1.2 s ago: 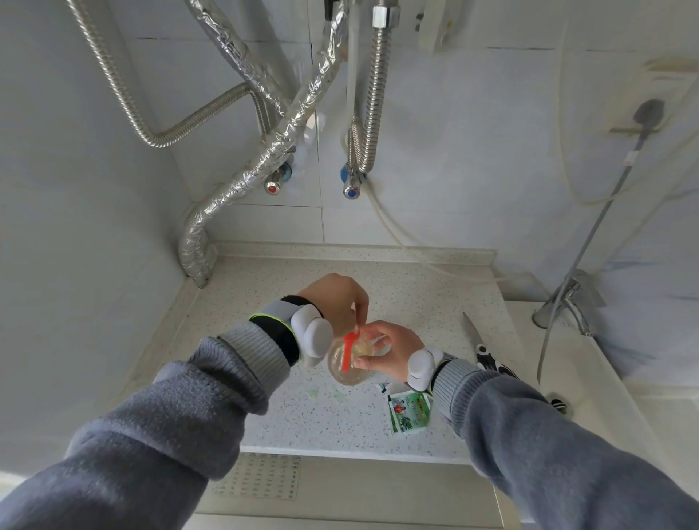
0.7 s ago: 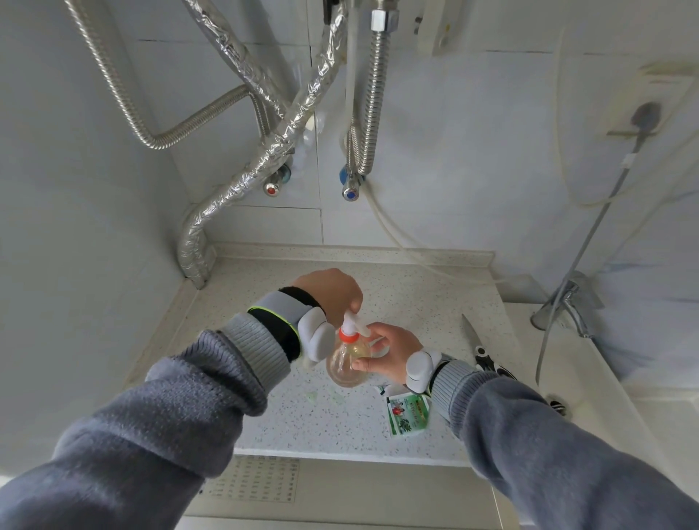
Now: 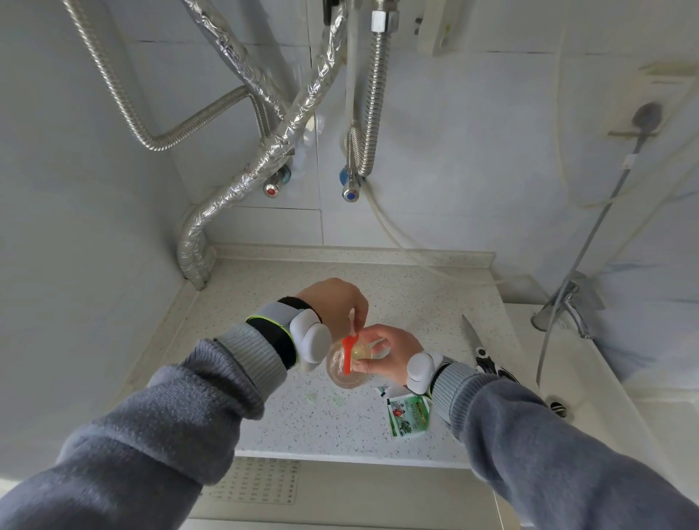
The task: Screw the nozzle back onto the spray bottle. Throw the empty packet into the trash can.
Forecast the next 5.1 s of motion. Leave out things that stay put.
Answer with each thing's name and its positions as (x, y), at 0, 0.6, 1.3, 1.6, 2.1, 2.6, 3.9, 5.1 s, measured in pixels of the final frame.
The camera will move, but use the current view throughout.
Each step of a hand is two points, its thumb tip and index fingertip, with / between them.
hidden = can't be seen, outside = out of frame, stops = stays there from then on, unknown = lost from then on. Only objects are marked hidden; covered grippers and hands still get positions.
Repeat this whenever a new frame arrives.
white and orange spray nozzle: (351, 331) (350, 325) (334, 322) stops
green and white packet: (407, 415) (407, 415) (407, 415) (417, 409) (414, 406) (410, 398) (351, 407) (350, 411)
small cut-off packet scrap: (382, 390) (382, 390) (382, 390) (382, 390) (382, 390) (382, 390) (382, 390) (403, 391)
left hand: (338, 316)/(354, 333) (329, 317)/(359, 308) (384, 339)/(396, 340) (422, 430)/(408, 407) (410, 420)/(393, 386) (415, 397)/(406, 400) (352, 405)/(355, 395) (355, 407)/(355, 403)
right hand: (350, 367)/(354, 334) (333, 347)/(336, 322) (395, 368)/(391, 349) (414, 422)/(409, 382) (414, 427)/(413, 391) (409, 388)/(405, 375) (419, 403)/(427, 410) (394, 383)/(392, 376)

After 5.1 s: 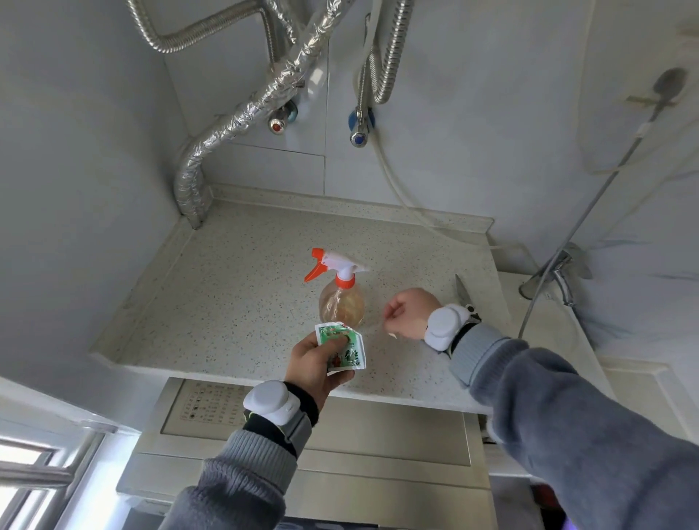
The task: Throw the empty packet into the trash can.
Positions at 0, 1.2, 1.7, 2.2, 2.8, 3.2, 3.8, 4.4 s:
green and white packet: (341, 346) (443, 335) (632, 481) outside outside outside outside outside
small cut-off packet scrap: (392, 334) (520, 327) outside hidden hidden hidden hidden hidden
left hand: (346, 344)/(347, 339) (443, 338)/(445, 330) (624, 479)/(636, 473) outside outside outside outside outside
right hand: (384, 327)/(382, 320) (481, 327)/(481, 326) (669, 495)/(667, 492) outside outside outside outside outside

